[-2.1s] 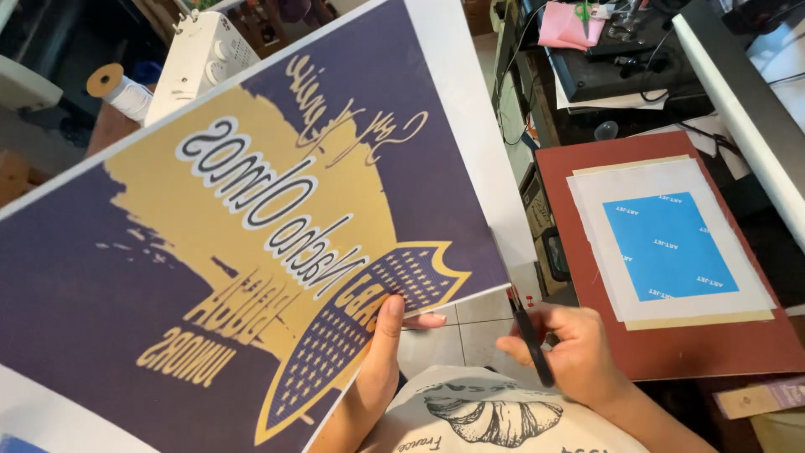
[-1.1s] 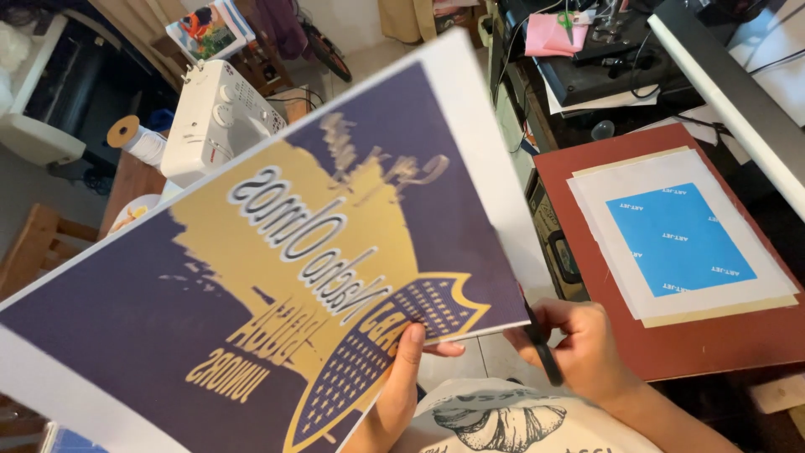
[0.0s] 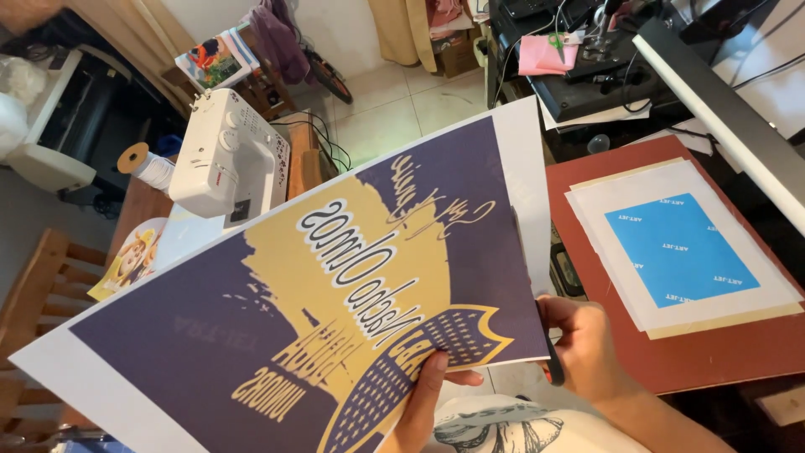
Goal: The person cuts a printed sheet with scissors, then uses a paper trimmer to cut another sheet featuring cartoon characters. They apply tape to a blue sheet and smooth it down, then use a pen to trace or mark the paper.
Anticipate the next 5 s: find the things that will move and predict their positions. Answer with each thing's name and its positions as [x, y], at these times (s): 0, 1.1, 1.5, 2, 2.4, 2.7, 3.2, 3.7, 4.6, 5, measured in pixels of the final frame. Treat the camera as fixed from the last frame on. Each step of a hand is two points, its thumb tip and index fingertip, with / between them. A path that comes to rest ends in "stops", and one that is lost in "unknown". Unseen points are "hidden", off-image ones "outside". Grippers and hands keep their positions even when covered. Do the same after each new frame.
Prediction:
navy and yellow printed sheet: [340, 296] [366, 298] [369, 300] [376, 302] [376, 302] [379, 289] [409, 277] [354, 246] [227, 325] [216, 332]
black and red scissors: [545, 327] [554, 282] [555, 283] [564, 259] [561, 254] [578, 212] [579, 157] [528, 200] [477, 333] [464, 321]
left hand: [448, 358]/[477, 374] [466, 357]/[478, 346] [464, 356]/[476, 340] [472, 374]/[484, 349] [470, 367]/[478, 348] [418, 345]/[402, 316] [394, 306]/[376, 312] [423, 282]/[412, 275] [346, 357]/[308, 337] [338, 364]/[315, 332]
right hand: [507, 334]/[509, 328] [513, 306]/[509, 289] [516, 301]/[510, 292] [523, 295]/[521, 282] [523, 289]/[542, 301] [546, 256]/[543, 254] [513, 220]/[527, 199] [488, 249]/[508, 264] [477, 405]/[474, 370] [467, 389]/[463, 361]

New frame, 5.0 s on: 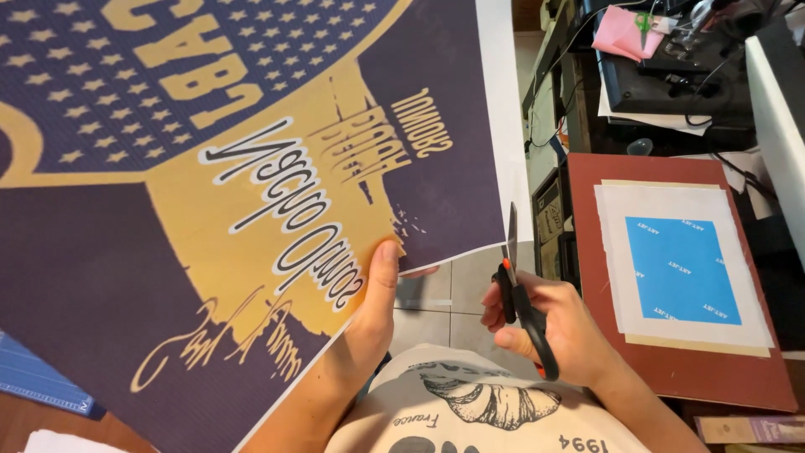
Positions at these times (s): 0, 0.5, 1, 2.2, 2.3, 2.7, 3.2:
navy and yellow printed sheet: [270, 164] [269, 164] [273, 161] [289, 105] [286, 110] [307, 140] [301, 154]
black and red scissors: [508, 268] [504, 266] [506, 263] [518, 259] [517, 257] [543, 276] [535, 283]
left hand: [396, 253]/[375, 212] [390, 248]/[367, 213] [394, 246]/[374, 210] [438, 220]/[404, 190] [438, 226]/[402, 190] [457, 256]/[389, 216] [443, 256]/[398, 229]
right hand: [494, 334]/[487, 309] [491, 333]/[487, 308] [491, 329]/[488, 306] [498, 301]/[510, 309] [496, 300]/[509, 308] [509, 289]/[527, 301] [508, 286]/[513, 296]

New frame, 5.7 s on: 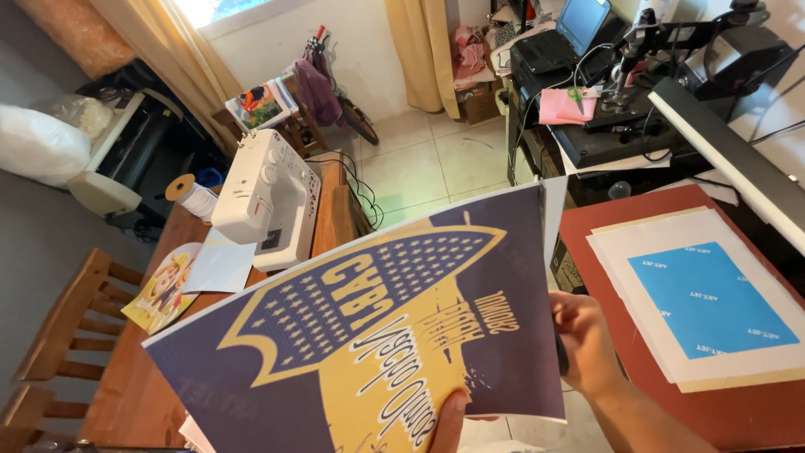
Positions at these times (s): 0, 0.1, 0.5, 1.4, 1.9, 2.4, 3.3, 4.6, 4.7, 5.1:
navy and yellow printed sheet: hidden [388, 327] [376, 313] [369, 364] outside outside outside stops
black and red scissors: [555, 321] [552, 320] [540, 248] [424, 344] [332, 407] [301, 413] [267, 330] stops
stack of printed sheets with pink Minnie Mouse top: hidden hidden [232, 422] [232, 422] [232, 422] [232, 422] [217, 406] [205, 411] stops
right hand: [529, 335]/[518, 322] [546, 336]/[536, 328] [549, 284]/[544, 291] [431, 364]/[431, 342] [370, 422]/[377, 418] [339, 429]/[353, 425] [306, 331]/[308, 321] [259, 425]/[256, 400] stops

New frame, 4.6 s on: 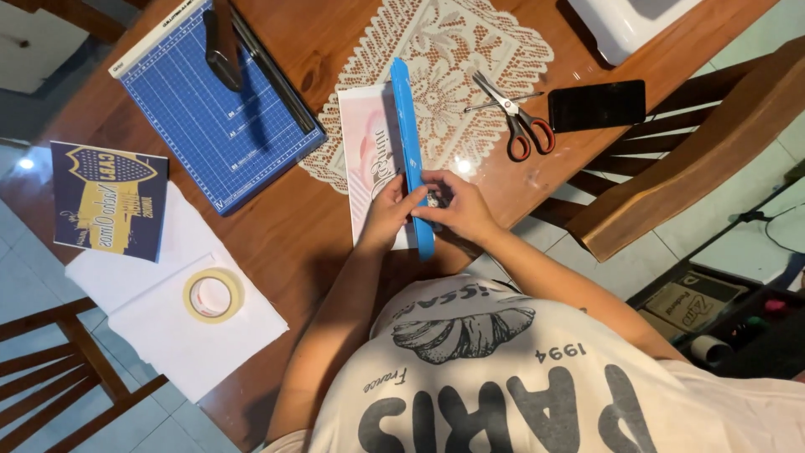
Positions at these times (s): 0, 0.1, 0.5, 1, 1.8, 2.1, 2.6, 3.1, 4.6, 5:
stack of printed sheets with pink Minnie Mouse top: [390, 164] [390, 164] [387, 165] [386, 165] [369, 165] [383, 167] [386, 167] [364, 162] [394, 35] [342, 43]
blue sheet with cartoon puppy heads: hidden hidden hidden [441, 207] [429, 146] [435, 136] [435, 136] hidden hidden hidden
blue sheet with cartoon puppy bodies: hidden hidden hidden hidden hidden hidden hidden [421, 155] [592, 110] [489, 116]
left hand: [426, 189]/[421, 174] [427, 189]/[422, 174] [428, 182]/[424, 172] [412, 184]/[414, 176] [372, 192]/[355, 168] [403, 182]/[404, 173] [423, 185]/[416, 172] [374, 194]/[380, 190] [454, 52]/[439, 58] [407, 143]/[411, 138]
right hand: [412, 214]/[424, 177] [413, 215]/[423, 177] [416, 213]/[421, 175] [442, 187]/[437, 183] [450, 174]/[463, 160] [403, 213]/[411, 184] [423, 201]/[424, 180] [460, 177]/[469, 181] [623, 178]/[626, 184] [551, 170]/[559, 152]

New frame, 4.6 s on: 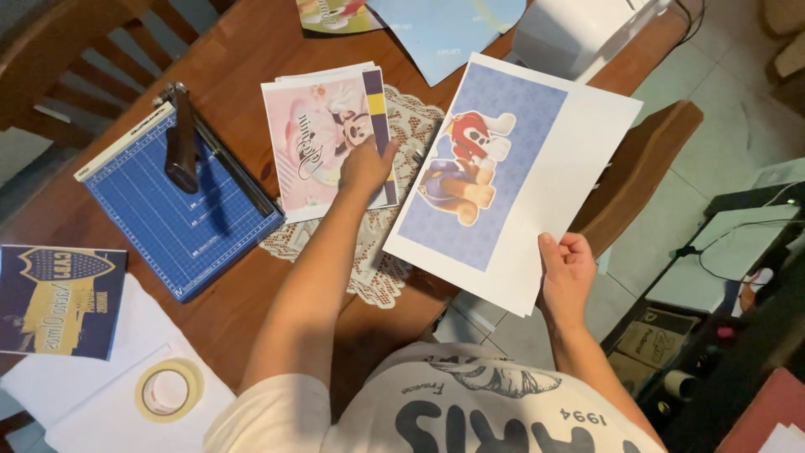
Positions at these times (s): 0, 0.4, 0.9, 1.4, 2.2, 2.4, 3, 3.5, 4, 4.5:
blue sheet with cartoon puppy heads: hidden hidden hidden [326, 243] [288, 254] [285, 258] [202, 289] [179, 229] [237, 276] [271, 327]
blue sheet with cartoon puppy bodies: [509, 182] [426, 191] [386, 224] [450, 200] [482, 171] [478, 173] [423, 165] [414, 168] stops
blue guillotine paper trimmer: [182, 199] [182, 199] [182, 199] [182, 199] [182, 199] [182, 199] [182, 199] [138, 202] [184, 246] [241, 301]
left hand: [392, 142]/[381, 147] [355, 222]/[360, 217] [320, 270]/[332, 262] [303, 273]/[316, 262] [240, 318]/[255, 307] [235, 323]/[251, 314] [169, 343]/[174, 336] [144, 275]/[148, 271] [203, 327]/[212, 325] [240, 388]/[244, 384]
right hand: [546, 236]/[549, 240] [484, 234]/[488, 219] [452, 230]/[455, 219] [501, 219]/[505, 214] [539, 194]/[547, 187] [534, 193]/[541, 187] [464, 150]/[471, 143] [257, 215]/[271, 191] [302, 257]/[311, 230] [351, 322]/[361, 291]

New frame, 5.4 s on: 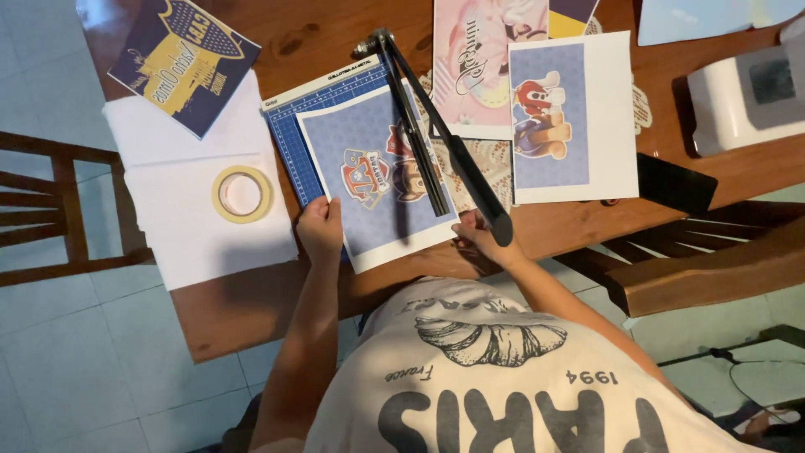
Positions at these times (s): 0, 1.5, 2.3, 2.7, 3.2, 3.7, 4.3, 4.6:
blue sheet with cartoon puppy heads: [375, 179] [374, 164] [373, 161] [370, 159] [370, 162] [370, 161] stops
left hand: [334, 202]/[329, 200] [348, 150]/[326, 112] [345, 146]/[325, 109] [345, 146]/[325, 108] [354, 147]/[325, 111] [373, 148]/[350, 105] stops
right hand: [452, 228]/[457, 226] [415, 76]/[412, 81] [412, 75]/[411, 81] [409, 73]/[412, 81] [410, 75]/[411, 82] [409, 82]/[411, 90] [413, 96]/[417, 103] [412, 97]/[419, 104]

